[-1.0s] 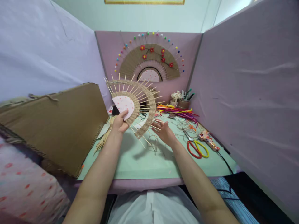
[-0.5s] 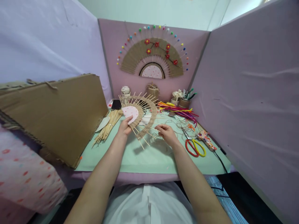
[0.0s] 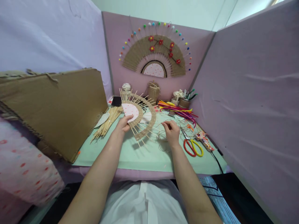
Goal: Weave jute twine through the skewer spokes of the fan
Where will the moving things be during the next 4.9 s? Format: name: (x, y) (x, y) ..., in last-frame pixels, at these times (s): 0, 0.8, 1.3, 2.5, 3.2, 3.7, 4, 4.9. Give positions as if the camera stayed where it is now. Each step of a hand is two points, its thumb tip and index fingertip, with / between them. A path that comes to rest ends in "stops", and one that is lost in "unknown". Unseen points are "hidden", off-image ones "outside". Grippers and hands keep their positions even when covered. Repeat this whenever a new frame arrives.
half-woven skewer fan with pink dotted center: (139, 115) (143, 116) (141, 116) (138, 122) (135, 124) (136, 126) (137, 126) (138, 130)
loose strand of jute twine: (161, 132) (165, 130) (166, 129) (162, 131) (163, 129) (162, 130) (164, 128) (166, 127)
left hand: (134, 117)/(134, 111) (136, 118)/(139, 113) (134, 119)/(136, 112) (128, 123)/(132, 118) (125, 124)/(129, 120) (125, 125)/(131, 121) (125, 125)/(130, 121) (126, 128)/(132, 122)

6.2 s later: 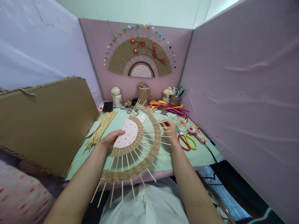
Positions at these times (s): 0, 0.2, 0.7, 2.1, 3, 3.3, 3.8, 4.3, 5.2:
half-woven skewer fan with pink dotted center: (136, 144) (134, 143) (129, 147) (133, 146) (135, 151) (134, 151) (135, 153) (135, 154) (141, 158)
left hand: (126, 133)/(131, 132) (125, 133)/(130, 132) (120, 137)/(122, 136) (124, 134)/(129, 131) (127, 138)/(131, 134) (127, 139)/(132, 136) (128, 141)/(133, 139) (128, 142)/(133, 140) (143, 124)/(145, 124)
right hand: (161, 122)/(161, 123) (164, 121)/(163, 121) (158, 120)/(160, 120) (154, 123)/(154, 124) (161, 119)/(161, 120) (164, 117)/(162, 118) (163, 118)/(162, 119) (160, 120)/(160, 121) (154, 124)/(155, 124)

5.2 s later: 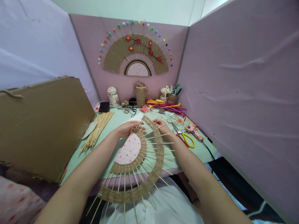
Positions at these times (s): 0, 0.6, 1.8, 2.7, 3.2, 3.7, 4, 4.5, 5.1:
loose strand of jute twine: (156, 123) (154, 120) (152, 120) (153, 119) (153, 120) (153, 121) (154, 121) (155, 122) (156, 110)
left hand: (141, 124)/(143, 124) (142, 126)/(144, 127) (143, 129)/(147, 126) (143, 129)/(147, 127) (143, 130)/(148, 126) (143, 120)/(146, 124) (144, 120)/(146, 123) (145, 121)/(147, 118) (141, 122)/(142, 118)
right hand: (152, 123)/(153, 123) (152, 118)/(151, 119) (147, 117)/(148, 115) (149, 116)/(147, 113) (147, 116)/(147, 113) (145, 119)/(145, 117) (145, 119)/(145, 117) (145, 117)/(146, 117) (158, 105)/(160, 105)

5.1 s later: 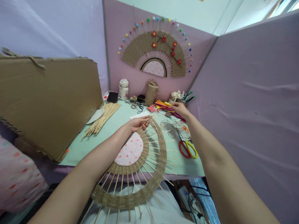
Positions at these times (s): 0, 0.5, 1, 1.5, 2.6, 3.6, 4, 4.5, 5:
loose strand of jute twine: (165, 112) (159, 118) (177, 106) (162, 122) (158, 119) (156, 123) (155, 123) (156, 121) (156, 118)
left hand: (149, 120)/(151, 116) (148, 118)/(150, 114) (146, 118)/(148, 114) (147, 118)/(149, 115) (147, 121)/(148, 119) (145, 119)/(145, 116) (145, 119)/(146, 115) (142, 118)/(146, 115) (144, 120)/(147, 116)
right hand: (169, 107)/(170, 108) (149, 125)/(146, 122) (195, 95)/(198, 97) (155, 115)/(150, 109) (154, 114)/(155, 114) (153, 123)/(153, 122) (154, 122)/(153, 121) (155, 120)/(157, 122) (159, 115)/(158, 118)

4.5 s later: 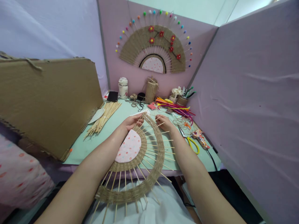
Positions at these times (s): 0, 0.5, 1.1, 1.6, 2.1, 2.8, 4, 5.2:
half-woven skewer fan with pink dotted center: (140, 155) (140, 155) (140, 154) (139, 153) (139, 153) (135, 149) (134, 139) (139, 143)
left hand: (143, 116)/(146, 112) (144, 118)/(147, 114) (141, 115)/(144, 111) (138, 112)/(143, 109) (142, 118)/(144, 118) (138, 118)/(141, 113) (132, 112)/(134, 109) unknown
right hand: (156, 117)/(158, 120) (159, 112)/(159, 115) (159, 112)/(155, 117) (159, 111)/(151, 119) (154, 119)/(152, 121) (158, 112)/(152, 119) (154, 110)/(148, 118) (153, 118)/(153, 119)

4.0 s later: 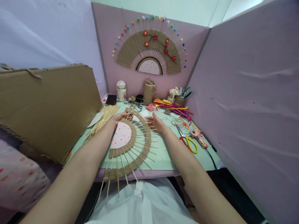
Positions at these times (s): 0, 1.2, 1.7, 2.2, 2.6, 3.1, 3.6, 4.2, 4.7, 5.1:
half-woven skewer fan with pink dotted center: (132, 141) (138, 144) (138, 143) (137, 143) (136, 141) (135, 139) (137, 136) (137, 136) (136, 135) (136, 133)
loose strand of jute twine: (149, 119) (153, 121) (152, 119) (154, 118) (155, 117) (157, 116) (156, 116) (156, 115) (157, 115) (158, 117)
right hand: (151, 112)/(145, 119) (151, 119)/(150, 121) (151, 119)/(151, 120) unknown

